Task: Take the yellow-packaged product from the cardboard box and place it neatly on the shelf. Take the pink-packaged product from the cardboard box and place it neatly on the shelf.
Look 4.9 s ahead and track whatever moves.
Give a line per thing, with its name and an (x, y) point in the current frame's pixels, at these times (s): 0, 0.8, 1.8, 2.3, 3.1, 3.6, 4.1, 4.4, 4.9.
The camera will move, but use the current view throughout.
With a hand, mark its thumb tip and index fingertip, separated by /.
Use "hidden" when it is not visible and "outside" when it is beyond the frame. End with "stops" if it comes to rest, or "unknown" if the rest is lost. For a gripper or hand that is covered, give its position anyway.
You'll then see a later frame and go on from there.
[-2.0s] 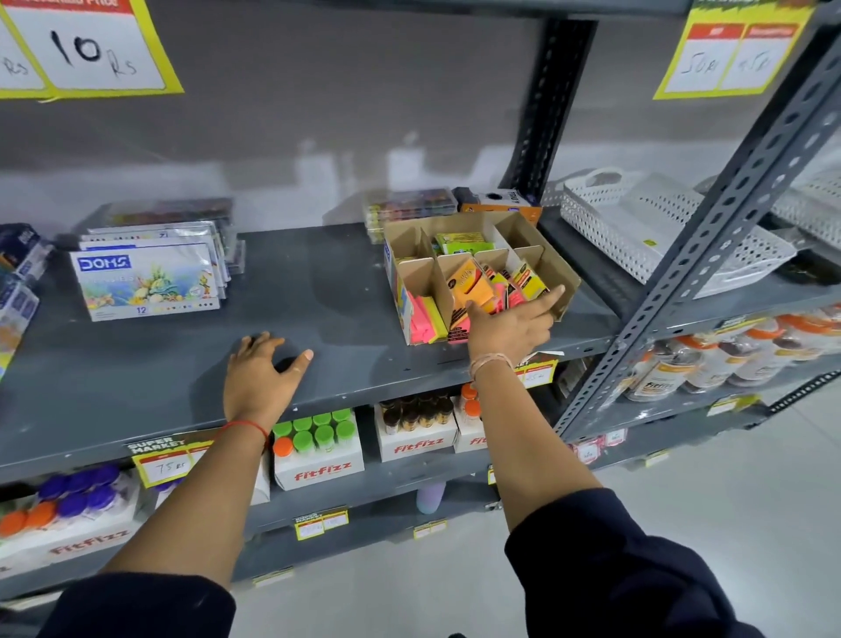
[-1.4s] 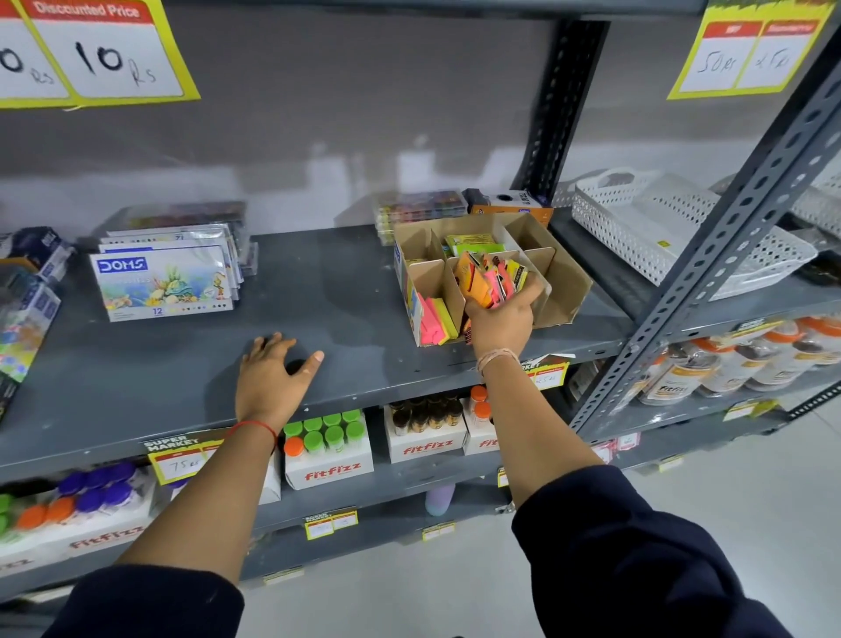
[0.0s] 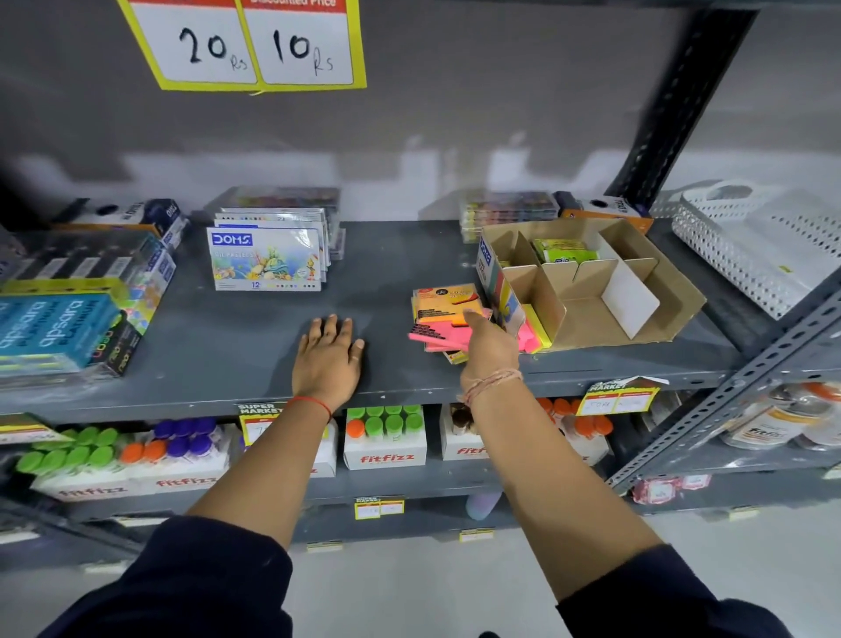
orange sticky note pack: (447, 303) (442, 304) (366, 272) (356, 290) stops
pink sticky note pack: (440, 337) (447, 334) (447, 334) (447, 334) (357, 333) (348, 344) stops
yellow sticky note pack: hidden hidden (423, 301) (423, 301) (428, 306) (431, 310) (429, 252) (426, 246) (421, 269)
yellow sticky note pack: (456, 357) (448, 341) stops
left hand: (356, 338)/(345, 316) (356, 338)/(344, 315) (330, 338)/(318, 313) (330, 337)/(319, 309) (319, 333)/(313, 309) stops
right hand: (459, 308)/(473, 321) (482, 323)/(518, 340) (379, 300)/(369, 258) (372, 294)/(367, 250) (361, 363)/(346, 317) (435, 335)/(409, 269) (432, 256)/(421, 260) (436, 231)/(421, 248) (436, 296)/(423, 273)

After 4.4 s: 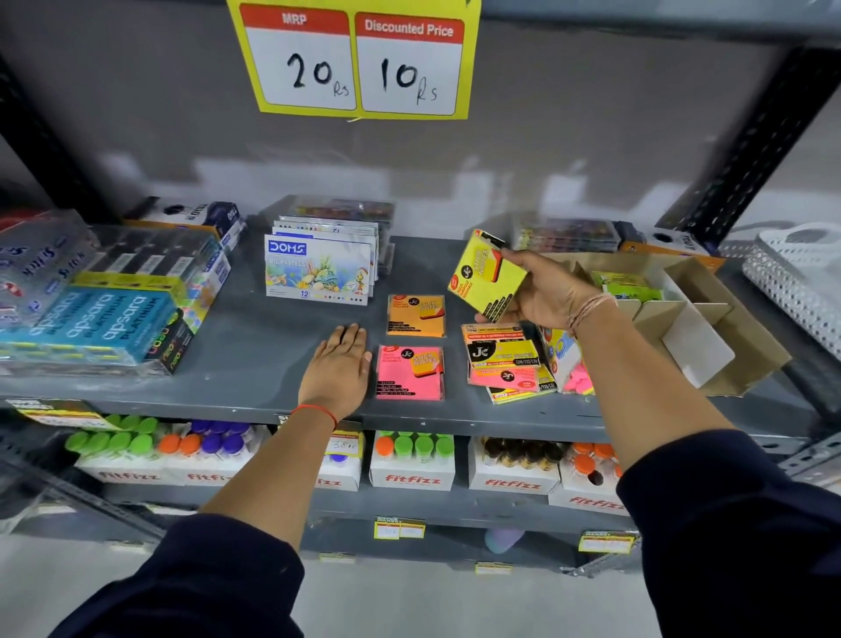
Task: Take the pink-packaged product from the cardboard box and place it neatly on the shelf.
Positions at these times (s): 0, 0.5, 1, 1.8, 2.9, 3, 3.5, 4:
yellow sticky note pack: (488, 275) (475, 295) (474, 301) (470, 313) stops
orange sticky note pack with yellow-black back: (501, 349) (501, 349) (501, 349) (482, 287) (419, 312) stops
pink sticky note pack: (503, 376) (503, 376) (503, 376) (503, 376) (498, 366) (499, 368) (411, 374) (427, 369)
right hand: (494, 257)/(476, 273) (484, 322)/(472, 297) (484, 316)/(467, 273) (494, 259)/(471, 272) (493, 394)/(475, 334) (495, 398)/(474, 334) (401, 401)/(393, 342) (418, 398)/(406, 331)

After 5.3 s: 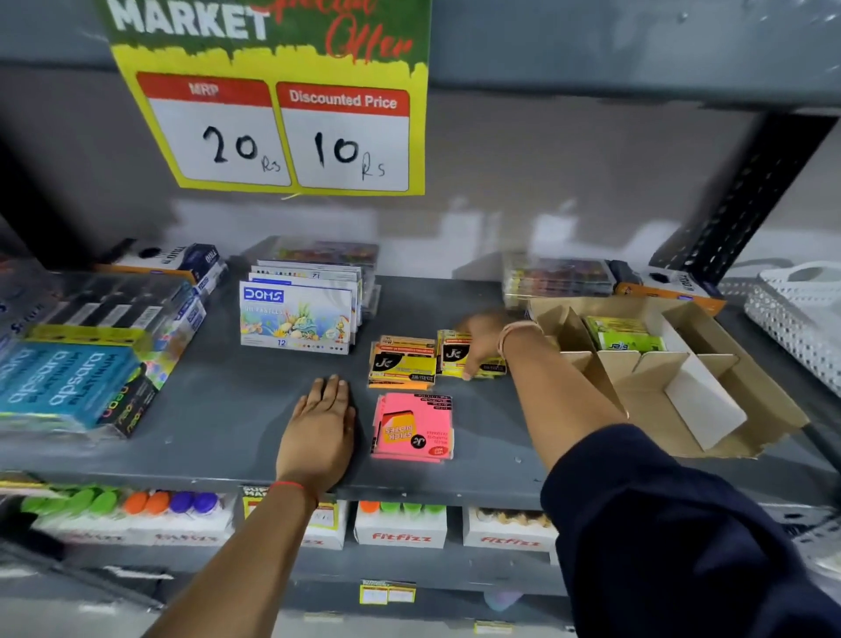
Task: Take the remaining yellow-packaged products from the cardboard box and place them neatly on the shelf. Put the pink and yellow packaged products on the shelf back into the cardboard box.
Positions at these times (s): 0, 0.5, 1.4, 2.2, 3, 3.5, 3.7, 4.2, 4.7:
pink sticky note pack: (413, 426) (413, 426) (413, 426) (413, 426) (410, 430) (461, 384) (583, 339) (640, 409) (638, 414)
yellow sticky note pack: (468, 354) (471, 356) (683, 406) (656, 442) (647, 460) stops
left hand: (345, 402)/(340, 371) (345, 402)/(340, 372) (365, 419)/(358, 387) (364, 418)/(359, 387) (365, 417)/(361, 386) (387, 422)/(378, 393) stops
right hand: (463, 382)/(461, 341) (469, 384)/(467, 332) (632, 388)/(673, 361) (663, 377)/(662, 380) (429, 473)/(430, 425) (466, 431)/(473, 383) (567, 375)/(598, 333) (610, 415)/(638, 428) (644, 458)/(644, 409)

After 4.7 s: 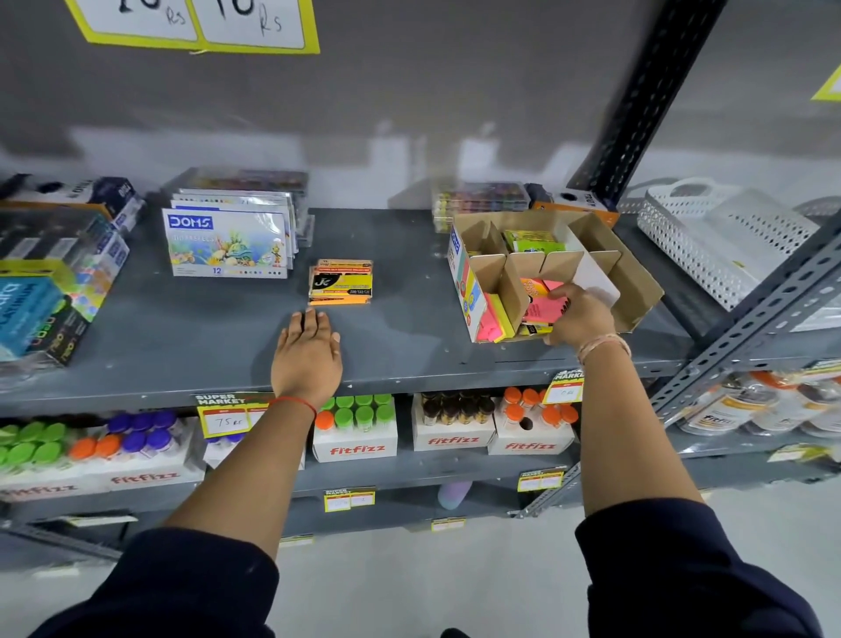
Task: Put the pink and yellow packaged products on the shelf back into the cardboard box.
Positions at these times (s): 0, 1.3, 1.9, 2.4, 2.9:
orange sticky note pack with yellow-black back: (340, 281) (340, 285) (542, 246) (543, 291) (546, 291)
left hand: (331, 332)/(317, 307) (332, 333)/(319, 307) (385, 335)/(368, 308) (386, 334)/(372, 307) (385, 327)/(370, 299)
right hand: (548, 338)/(550, 301) (352, 312)/(347, 248) (524, 267)/(562, 247) (551, 303)/(554, 301) (571, 301)/(573, 270)

